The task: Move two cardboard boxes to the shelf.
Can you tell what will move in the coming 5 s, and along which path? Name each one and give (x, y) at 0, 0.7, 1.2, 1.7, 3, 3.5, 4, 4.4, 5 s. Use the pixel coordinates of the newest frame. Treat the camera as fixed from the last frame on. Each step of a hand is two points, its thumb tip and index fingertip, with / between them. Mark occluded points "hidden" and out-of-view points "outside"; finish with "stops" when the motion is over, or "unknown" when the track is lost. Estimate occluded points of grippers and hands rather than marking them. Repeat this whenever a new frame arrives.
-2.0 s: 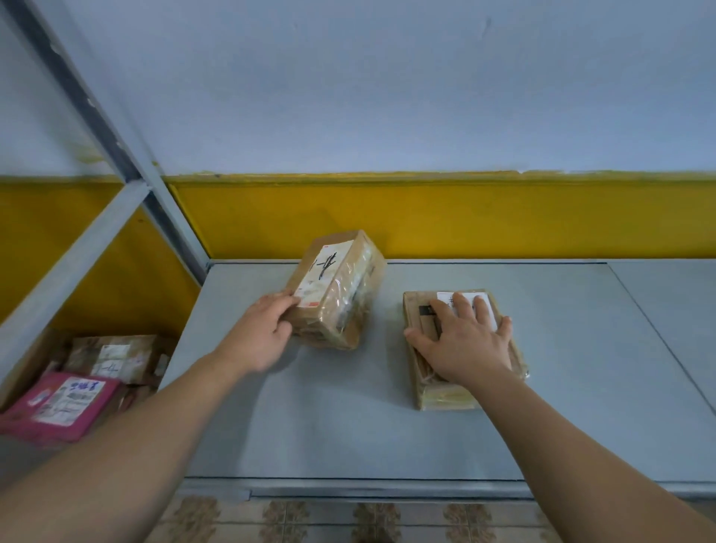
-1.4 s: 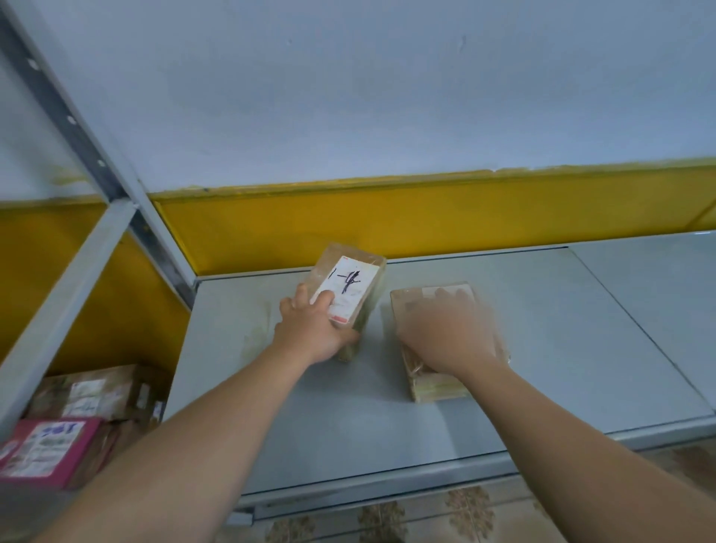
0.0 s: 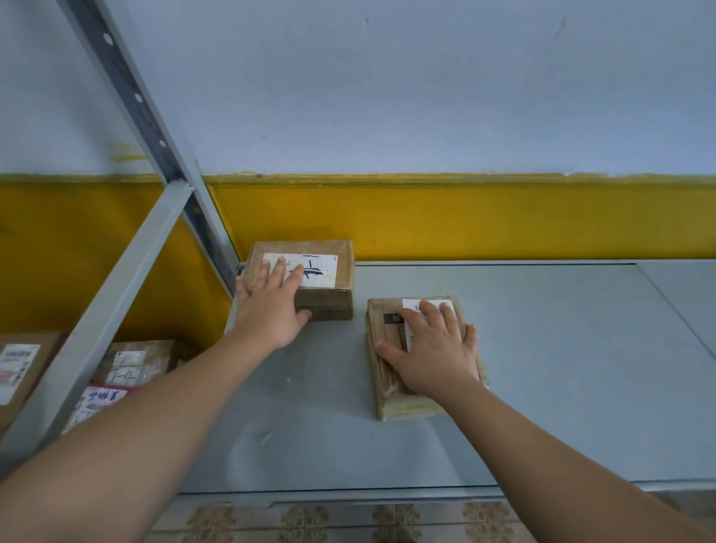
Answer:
small brown box with black print, marked 1-6: (423, 356) (419, 366) (468, 477) outside (470, 459) (467, 458) (471, 425) (470, 405) (468, 393)
left hand: (313, 305)/(300, 258) (386, 379)/(378, 367) (374, 514)/(365, 461) outside (420, 455)/(407, 430) (421, 452)/(408, 425) (420, 450)/(407, 424) (422, 455)/(406, 424) (424, 457)/(408, 425)
right hand: (380, 336)/(400, 302) (431, 347)/(427, 333) (506, 509)/(510, 422) outside (478, 460)/(488, 441) (463, 473)/(465, 439) (455, 427)/(464, 408) (451, 404)/(463, 387) (449, 392)/(459, 374)

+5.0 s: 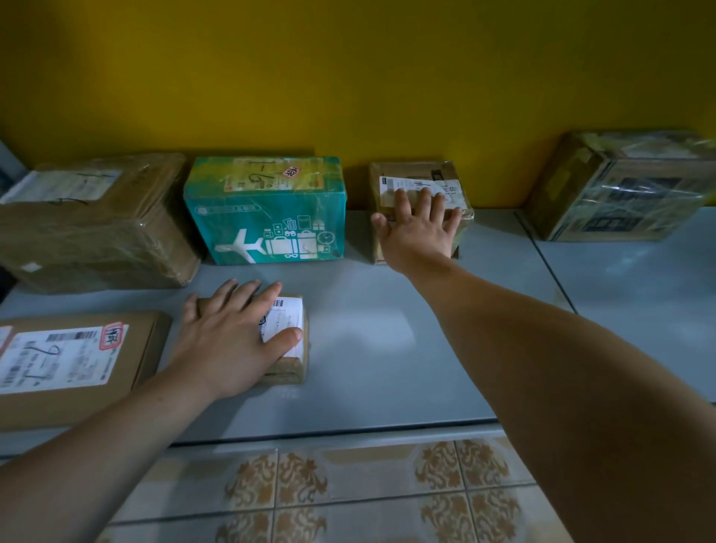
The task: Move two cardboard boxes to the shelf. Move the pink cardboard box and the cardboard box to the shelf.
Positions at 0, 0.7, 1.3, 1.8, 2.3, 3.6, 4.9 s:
right hand: (379, 212)/(404, 188) (392, 218)/(424, 189) unknown

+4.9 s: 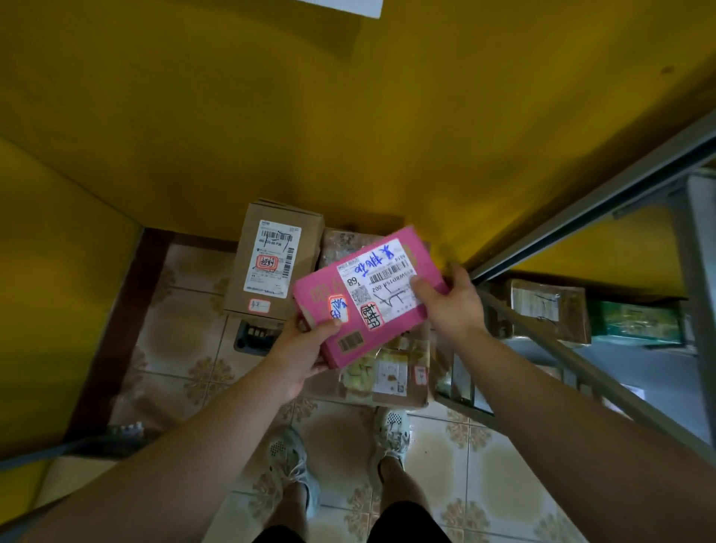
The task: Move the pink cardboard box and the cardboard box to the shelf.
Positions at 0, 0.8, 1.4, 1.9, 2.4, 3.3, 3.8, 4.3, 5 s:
pink cardboard box: (370, 296) (367, 275) (351, 285) (380, 258) (498, 309) hidden hidden hidden hidden
flat brown box with two red-edged stickers: (274, 262) (274, 262) (278, 262) (226, 234) (141, 168) hidden hidden hidden hidden
left hand: (341, 324)/(330, 310) (252, 280)/(236, 276) (253, 281)/(242, 270) (161, 273)/(163, 241) outside unknown
right hand: (413, 275)/(438, 264) (381, 271)/(404, 249) (365, 278)/(385, 261) (404, 257)/(416, 235) (545, 408)/(626, 298) unknown

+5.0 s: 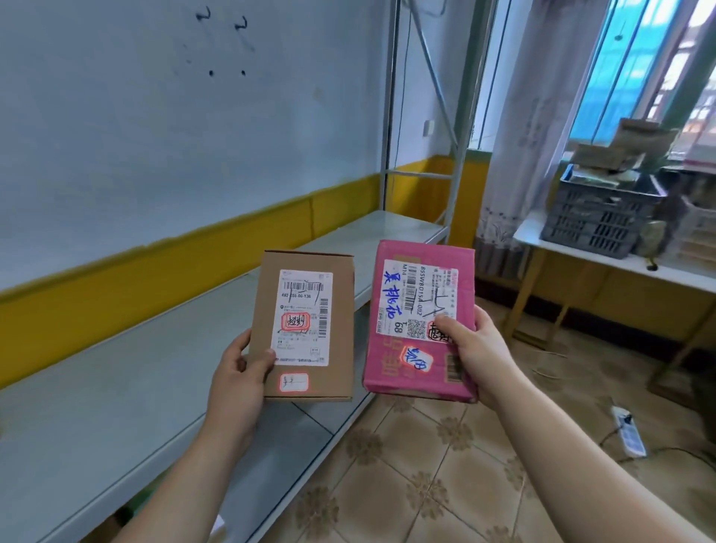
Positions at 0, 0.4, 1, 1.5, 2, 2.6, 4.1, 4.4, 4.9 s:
pink cardboard box: (422, 320) (440, 272) (349, 266) (314, 275) (314, 276) (304, 265) (284, 257) stops
flat brown box with two red-edged stickers: (303, 325) (343, 267) (296, 272) (273, 292) (276, 308) (277, 302) (270, 311) (282, 284) (356, 262)
left hand: (269, 349)/(257, 324) (326, 285)/(309, 273) (286, 284)/(273, 278) (268, 307)/(256, 300) (280, 313)/(261, 317) (298, 293)/(267, 303) (273, 320)/(256, 332) (288, 303)/(274, 298) (352, 277)/(339, 277)
right hand: (433, 316)/(448, 303) (456, 256)/(461, 252) (357, 248)/(361, 244) (321, 254)/(326, 255) (327, 264)/(314, 254) (316, 259)/(296, 261) (285, 291)/(282, 288) (288, 280)/(288, 275) (362, 257)/(359, 248)

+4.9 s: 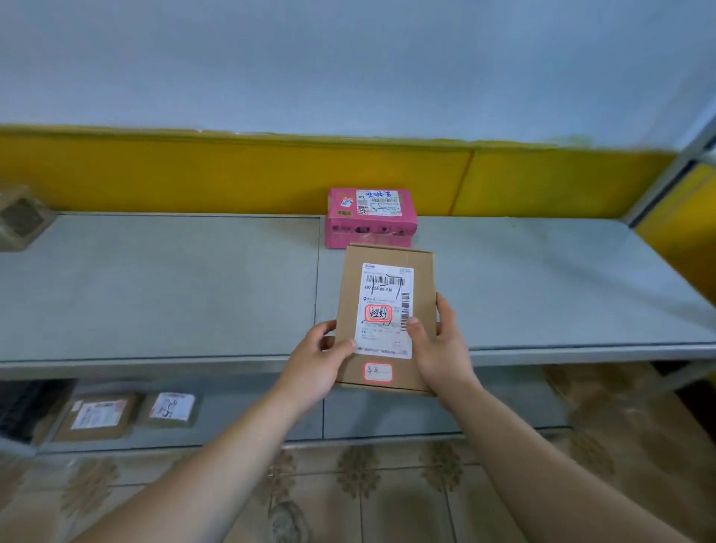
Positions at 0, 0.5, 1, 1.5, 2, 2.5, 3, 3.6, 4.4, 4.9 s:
flat brown box with two red-edged stickers: (386, 318) (513, 478) (409, 422) (370, 410) (364, 408) (363, 406) (367, 402) (362, 408) (357, 422) (357, 422)
left hand: (350, 340)/(343, 322) (454, 484)/(431, 455) (385, 433)/(371, 423) (342, 414)/(334, 406) (329, 417)/(318, 399) (327, 416)/(319, 399) (325, 419)/(319, 401) (321, 417)/(316, 400) (316, 452)/(306, 429) outside
right hand: (410, 316)/(434, 292) (538, 479)/(543, 454) (428, 419)/(441, 403) (383, 408)/(388, 396) (371, 411)/(374, 393) (360, 408)/(361, 393) (362, 410)/(369, 391) (351, 421)/(356, 399) (350, 430)/(355, 408) (245, 507)/(260, 456)

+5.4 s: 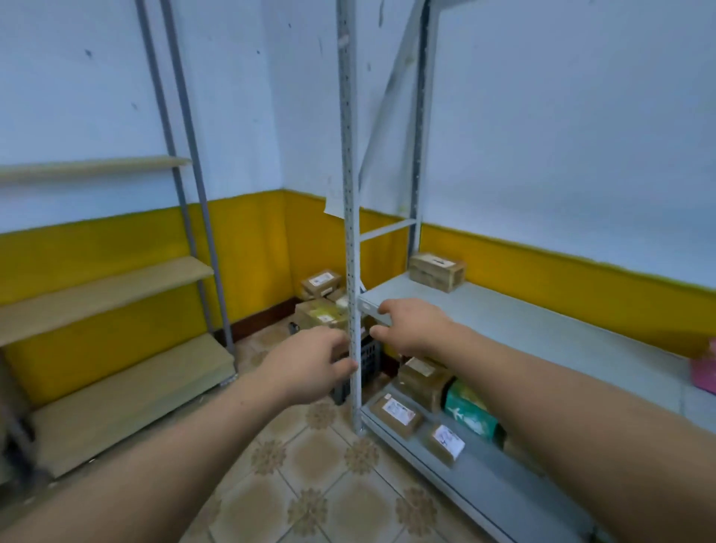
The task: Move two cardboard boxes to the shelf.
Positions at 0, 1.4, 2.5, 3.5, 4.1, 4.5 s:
flat brown box with one red sticker, marked 1-7: (321, 282) (321, 282) (319, 279) (341, 301) (340, 310) (340, 292)
tape-wrapped box with yellowish label, marked 1-6: hidden (304, 295) (304, 295) (318, 288) (319, 290) (315, 275)
left hand: (361, 358)/(354, 343) (264, 215)/(262, 213) (302, 267)/(302, 269) (310, 285)/(309, 286) (315, 282)/(312, 295) (308, 273)/(309, 276)
right hand: (369, 325)/(379, 308) (282, 205)/(291, 203) (320, 267)/(325, 271) (341, 284)/(350, 287) (338, 293)/(348, 296) (335, 277)/(350, 278)

